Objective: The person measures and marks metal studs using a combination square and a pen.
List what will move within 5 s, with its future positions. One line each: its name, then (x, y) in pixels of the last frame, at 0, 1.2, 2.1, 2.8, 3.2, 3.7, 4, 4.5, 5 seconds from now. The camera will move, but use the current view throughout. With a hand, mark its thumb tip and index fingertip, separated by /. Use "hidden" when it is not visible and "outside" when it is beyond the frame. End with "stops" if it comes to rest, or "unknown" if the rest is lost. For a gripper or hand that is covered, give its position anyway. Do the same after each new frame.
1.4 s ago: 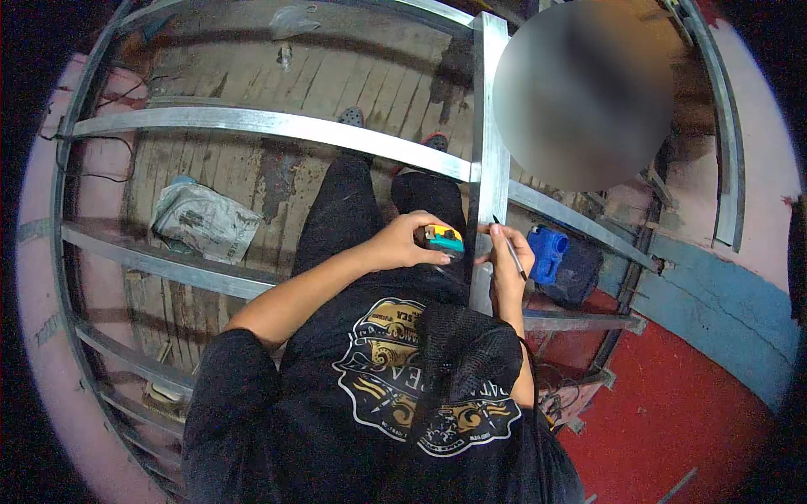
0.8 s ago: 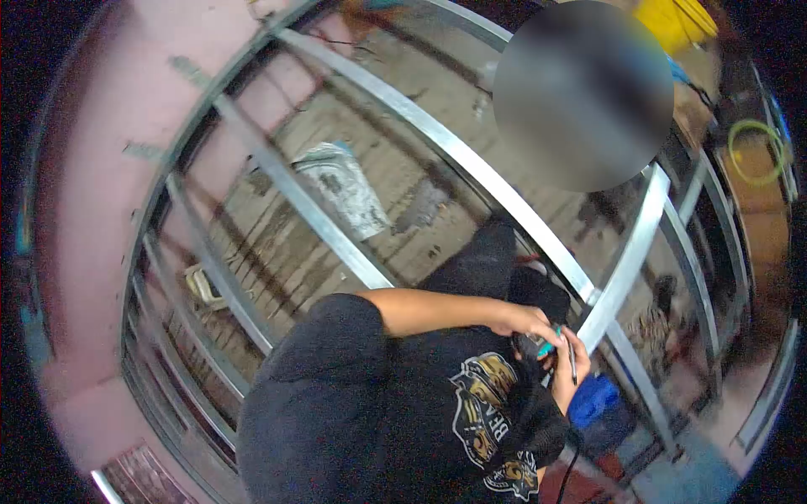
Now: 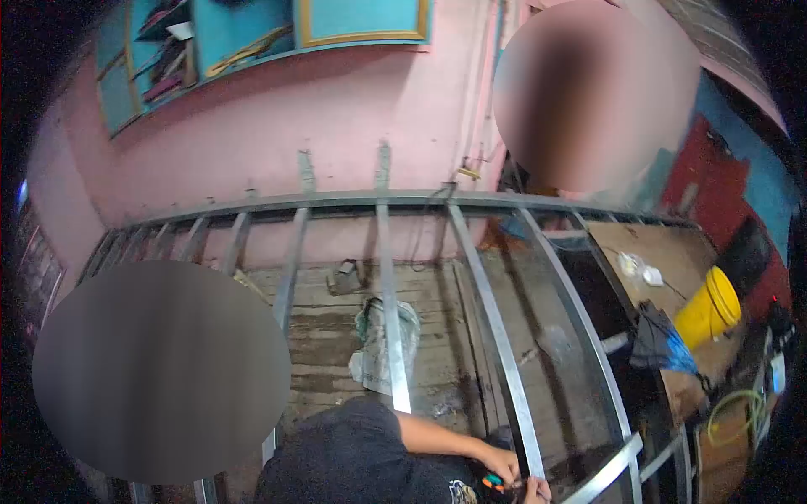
teal and orange tape measure: (496, 480) (496, 478) (499, 481) (571, 488) (637, 459) (635, 415) stops
long silver metal stud: (593, 485) outside outside outside outside outside stops
left hand: (503, 489)/(504, 488) (500, 490)/(509, 479) (507, 493)/(514, 486) (588, 491)/(579, 490) (644, 468)/(642, 457) (639, 421)/(643, 407) (643, 424)/(648, 409) (637, 425)/(639, 413) (640, 423)/(641, 412)
right hand: (534, 476)/(526, 483) outside outside outside outside outside unknown

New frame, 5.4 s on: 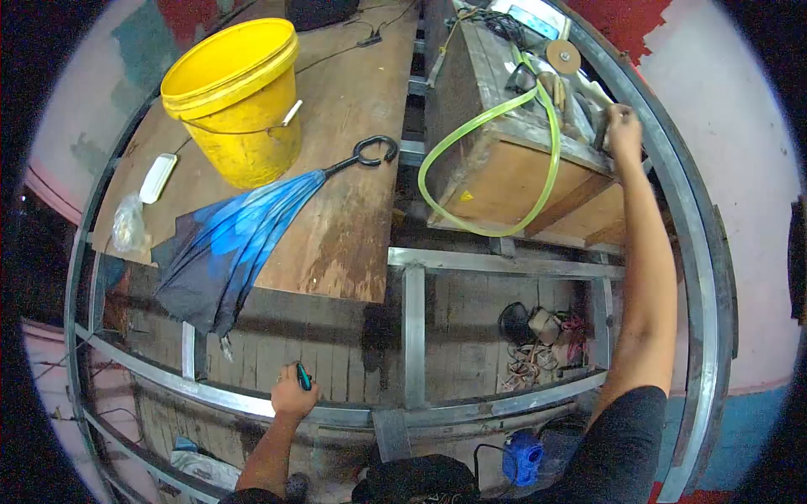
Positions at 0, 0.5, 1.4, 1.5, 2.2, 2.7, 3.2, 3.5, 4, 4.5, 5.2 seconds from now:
teal and orange tape measure: (303, 377) (302, 377) (304, 274) (299, 280) stops
steel L-shaped square: (607, 120) (620, 166) outside outside outside outside outside outside outside outside outside
long silver metal stud: (393, 444) (393, 444) (393, 444) (393, 444) (393, 444) (393, 444) (393, 444) (393, 444) outside outside outside
left hand: (312, 384)/(296, 367) (313, 386)/(294, 368) (309, 295)/(296, 257) (306, 331)/(285, 299) outside outside outside outside outside outside outside
right hand: (613, 104)/(615, 110) (637, 169)/(631, 163) outside outside outside outside outside outside outside outside outside

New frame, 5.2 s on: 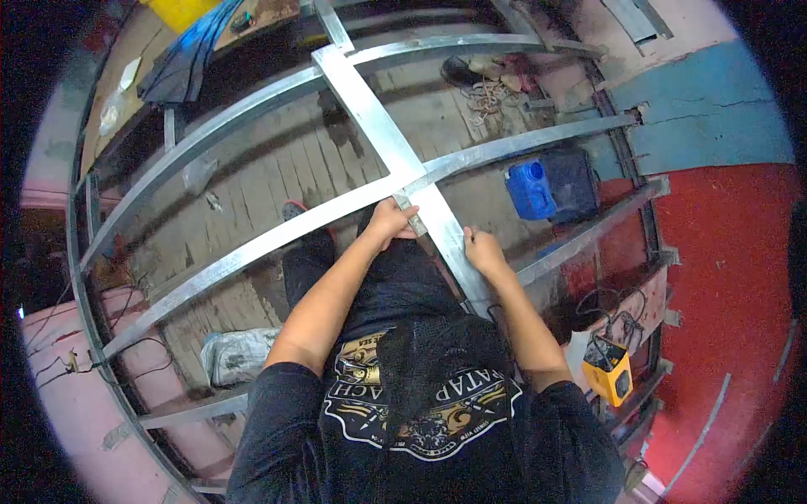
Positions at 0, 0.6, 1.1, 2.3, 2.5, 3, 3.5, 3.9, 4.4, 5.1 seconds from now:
long silver metal stud: (455, 252) (445, 262) (448, 266) (441, 261) (440, 260) (443, 259) (442, 256) (444, 255) stops
left hand: (418, 208)/(415, 206) (420, 212)/(415, 212) (420, 214)/(415, 213) (408, 209)/(409, 208) (407, 203)/(407, 203) (410, 201)/(406, 204) (401, 203)/(395, 199) stops

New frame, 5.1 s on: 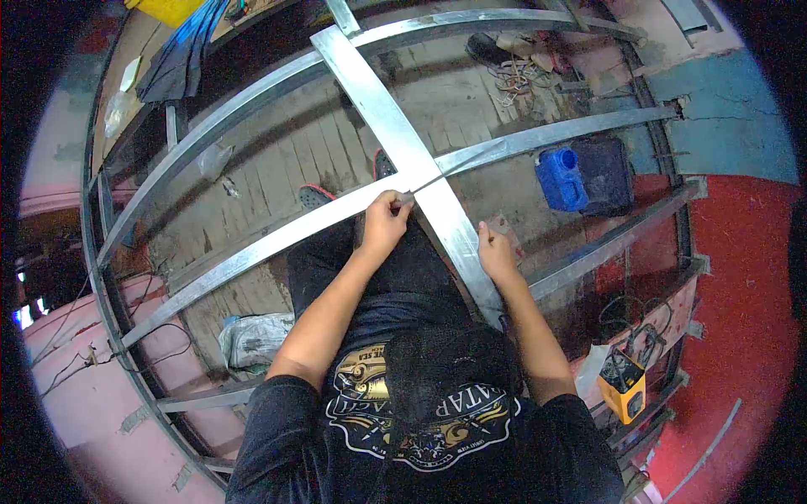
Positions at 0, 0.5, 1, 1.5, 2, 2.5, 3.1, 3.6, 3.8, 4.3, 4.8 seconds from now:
black pen: hidden hidden hidden hidden (472, 248) (475, 258) (482, 217) (477, 204) (478, 207) (481, 220) (484, 234)
steel L-shaped square: (431, 181) (426, 191) (432, 185) (439, 184) (428, 191) (424, 203) (438, 237) (411, 209) (412, 210) (420, 190) (430, 194)
left hand: (411, 203)/(405, 202) (409, 208)/(407, 204) (424, 210)/(421, 210) (420, 214)/(423, 208) (422, 224)/(421, 216) (417, 235)/(417, 225) (433, 234)/(425, 233) (430, 228)/(425, 227) (430, 231)/(425, 225) (408, 202)/(398, 188) (408, 200)/(407, 197)
right hand: (482, 224)/(479, 235) (482, 224)/(479, 233) (482, 224)/(482, 237) (491, 219)/(491, 229) (441, 243)/(440, 252) (446, 255)/(447, 262) (463, 222)/(470, 226) (458, 209)/(466, 211) (459, 210)/(467, 212) (438, 238)/(445, 239) (466, 228)/(470, 231)

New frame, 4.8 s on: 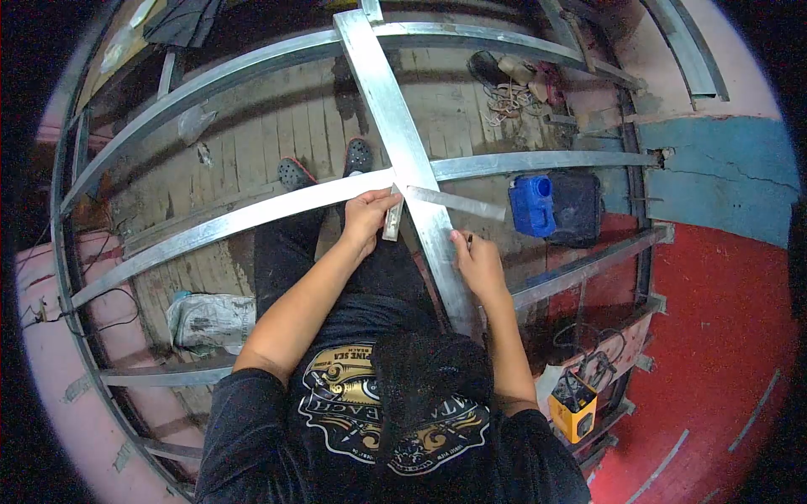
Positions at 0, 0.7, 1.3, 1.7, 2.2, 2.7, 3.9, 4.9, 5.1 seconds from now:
left hand: (399, 198)/(397, 194) (401, 193)/(397, 194) (399, 196)/(394, 198) (403, 196)/(394, 193) (405, 205)/(403, 204) (406, 214)/(403, 210) (408, 213)/(404, 218) stops

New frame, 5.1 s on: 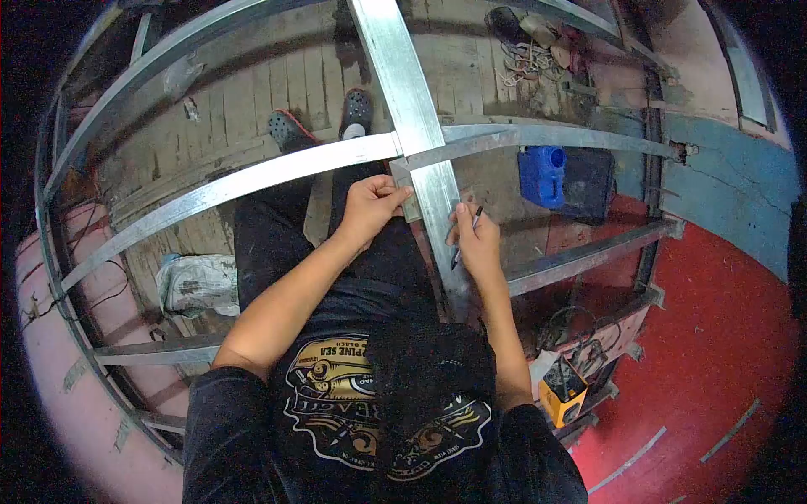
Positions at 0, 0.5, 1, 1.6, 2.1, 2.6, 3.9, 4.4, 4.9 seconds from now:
black pen: (467, 237) (467, 237) (467, 235) (466, 236) (478, 216) (468, 148) (508, 121) (452, 134) (460, 131)
right hand: (460, 206)/(454, 222) (461, 206)/(454, 223) (461, 204)/(455, 225) (462, 204)/(455, 224) (500, 195)/(472, 213) (466, 144)/(461, 150) (492, 117)/(499, 127) (444, 129)/(448, 135) (449, 125)/(458, 133)

